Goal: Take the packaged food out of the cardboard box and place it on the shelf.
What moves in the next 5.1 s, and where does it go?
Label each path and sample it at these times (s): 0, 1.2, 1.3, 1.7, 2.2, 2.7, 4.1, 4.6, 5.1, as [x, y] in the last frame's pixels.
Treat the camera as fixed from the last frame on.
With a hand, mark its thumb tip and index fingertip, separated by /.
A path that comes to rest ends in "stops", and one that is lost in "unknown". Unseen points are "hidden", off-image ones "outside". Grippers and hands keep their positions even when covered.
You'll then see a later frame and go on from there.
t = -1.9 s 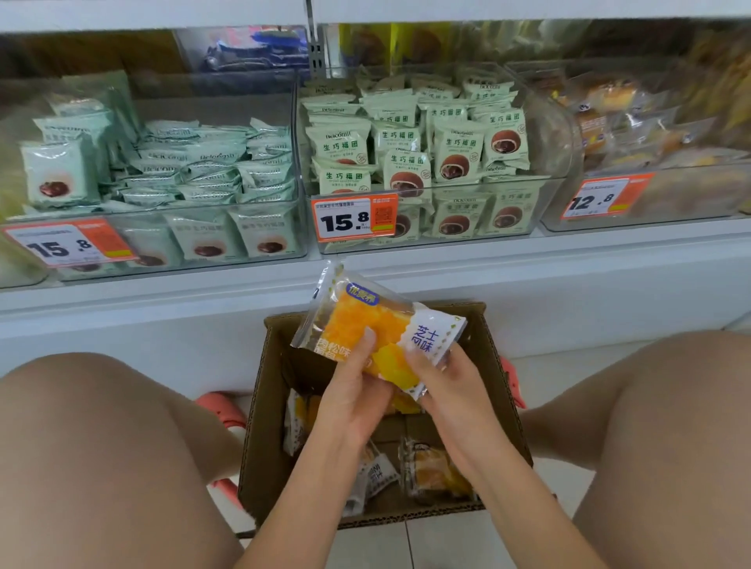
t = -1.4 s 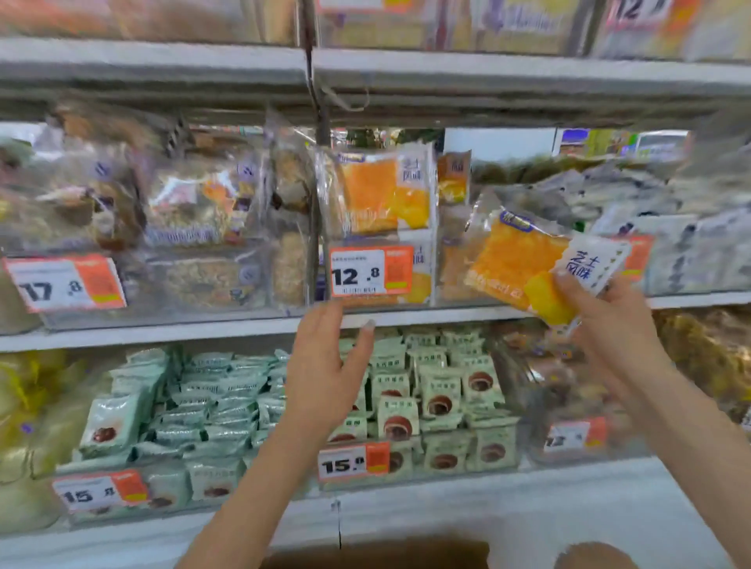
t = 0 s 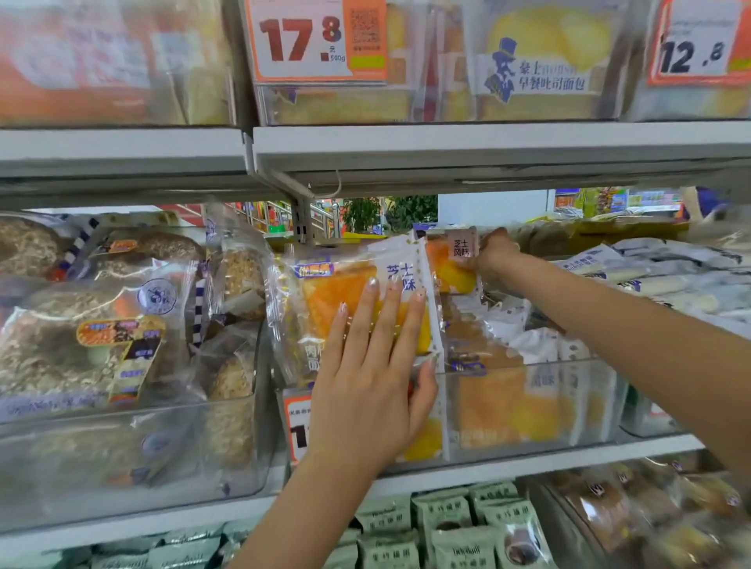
orange cheese toast packet: hidden outside outside outside outside outside outside [558, 240] [454, 262]
left hand: [422, 353]/[406, 296] outside outside outside outside outside outside [426, 348]/[405, 309] [420, 354]/[409, 304]
right hand: [449, 262]/[480, 250] outside outside outside outside outside outside [568, 227]/[574, 213] [454, 256]/[466, 246]

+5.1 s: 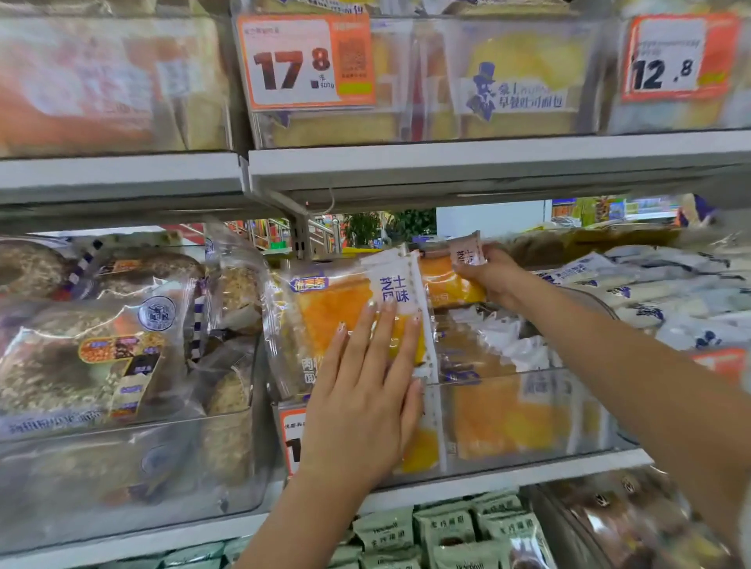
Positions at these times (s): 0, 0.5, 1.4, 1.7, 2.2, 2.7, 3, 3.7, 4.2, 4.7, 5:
orange cheese toast packet: [448, 273] [451, 275] hidden hidden hidden hidden hidden hidden [467, 308] hidden hidden
orange cheese toast packet: outside outside outside outside outside outside outside outside [584, 419] [456, 266] [454, 275]
left hand: [414, 364]/[403, 315] [414, 369]/[401, 319] outside outside outside outside outside outside [357, 428]/[379, 405] [401, 362]/[385, 301] [402, 369]/[388, 304]
right hand: [449, 268]/[461, 258] [455, 262]/[499, 238] outside outside outside outside outside outside [632, 398]/[650, 365] [460, 247]/[473, 233] [459, 264]/[488, 243]

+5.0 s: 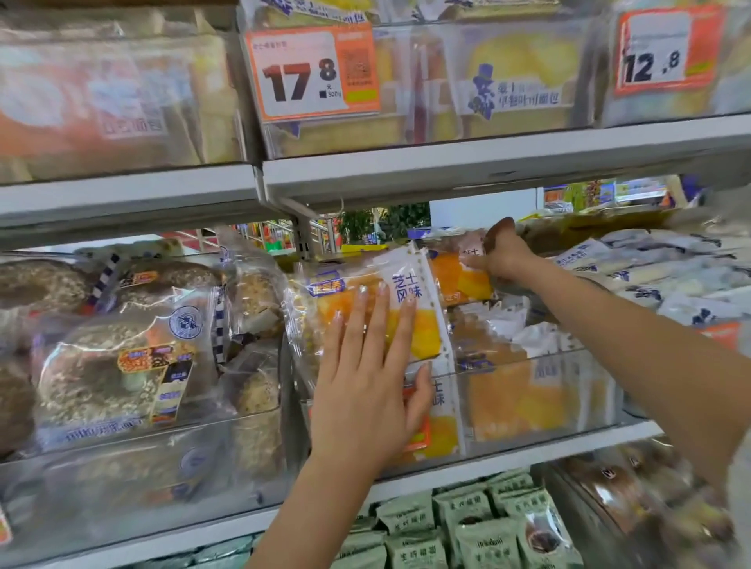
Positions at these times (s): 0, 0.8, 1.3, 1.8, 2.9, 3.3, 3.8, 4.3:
orange cheese toast packet: [458, 269] [462, 272] [472, 301] stops
left hand: [419, 361]/[401, 301] [418, 361]/[398, 304] outside outside outside outside outside outside
right hand: [462, 258]/[488, 236] [475, 253]/[500, 231] outside outside outside outside outside outside

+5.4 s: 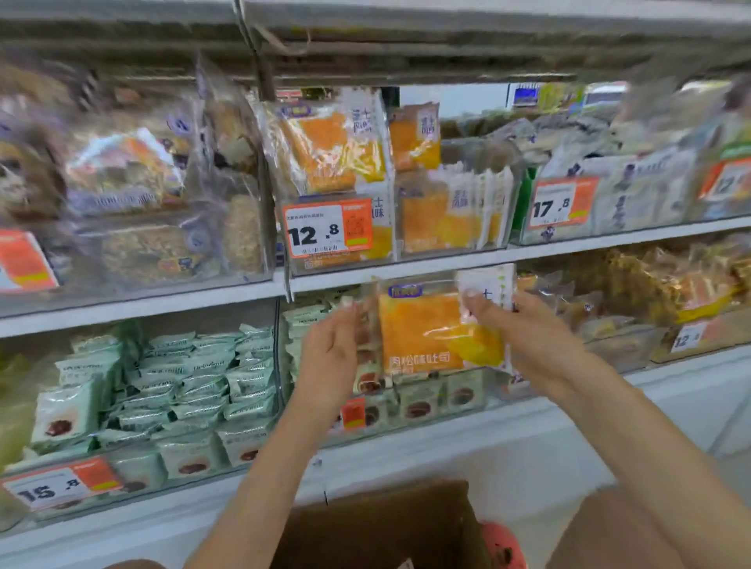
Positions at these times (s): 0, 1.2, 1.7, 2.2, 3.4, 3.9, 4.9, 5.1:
orange cheese toast packet: [439, 325] [414, 151] hidden hidden hidden hidden [405, 136] [405, 136]
orange cheese toast packet: outside outside outside outside outside outside [477, 146] [465, 83]
left hand: [346, 295]/[387, 304] [365, 198]/[348, 156] [356, 442]/[362, 408] outside [299, 563]/[348, 568] outside [366, 208]/[357, 171] [368, 179]/[357, 148]
right hand: [462, 290]/[455, 294] [412, 115]/[456, 113] [419, 386]/[414, 368] outside [414, 528]/[411, 543] [399, 536]/[393, 525] [510, 133]/[505, 134] [482, 72]/[481, 74]

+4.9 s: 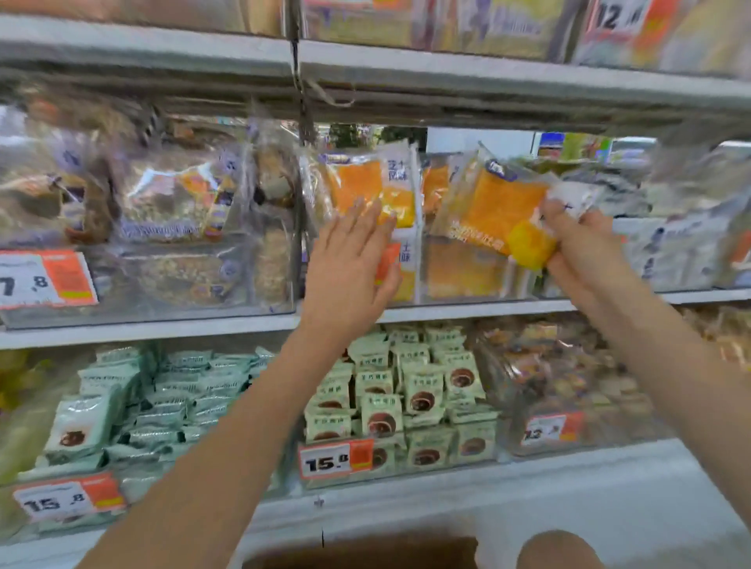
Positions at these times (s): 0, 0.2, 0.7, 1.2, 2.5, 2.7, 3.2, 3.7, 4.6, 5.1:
orange cheese toast packet: [512, 214] [503, 153] [444, 185] [446, 187] hidden hidden hidden hidden hidden hidden
left hand: [396, 255]/[389, 218] [398, 225]/[389, 194] [395, 230]/[391, 192] [395, 231]/[390, 192] outside outside outside outside outside outside
right hand: [542, 195]/[537, 195] [516, 132]/[514, 134] [444, 162]/[457, 162] [449, 166]/[477, 160] outside outside outside outside outside outside

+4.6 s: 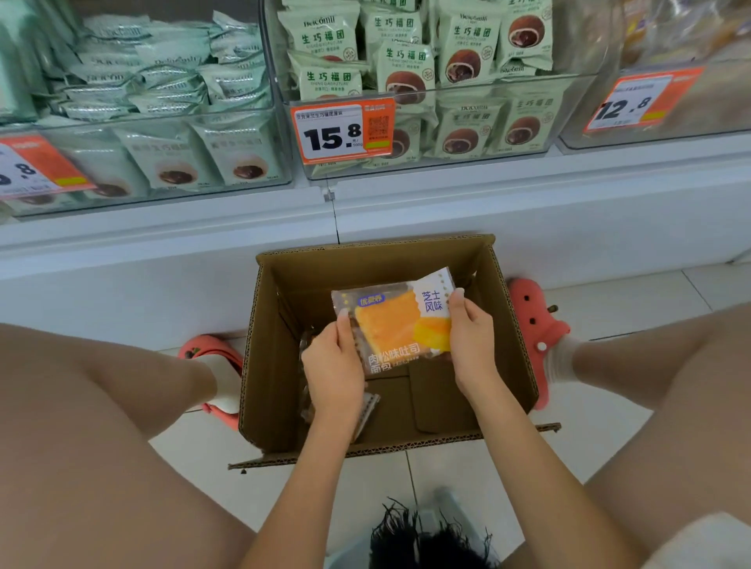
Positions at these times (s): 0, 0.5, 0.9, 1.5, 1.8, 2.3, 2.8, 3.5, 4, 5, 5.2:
orange cheese toast packet: [397, 321] [403, 331] [390, 350] [406, 327] [440, 148] hidden outside outside hidden hidden hidden
orange cheese toast packet: [364, 413] [364, 413] [364, 413] [364, 413] [364, 413] [364, 413] [364, 413] [364, 413] [364, 413] [345, 406] [346, 391]
left hand: [339, 309]/[355, 342] [343, 294]/[355, 296] [399, 336]/[393, 330] [419, 343]/[413, 320] [429, 120]/[365, 116] outside outside outside [368, 267]/[376, 248] [325, 402]/[325, 386] [320, 390]/[321, 382]
right hand: [455, 289]/[431, 304] [430, 272]/[430, 307] [416, 277]/[418, 300] [395, 286]/[398, 246] [435, 114]/[457, 112] unknown

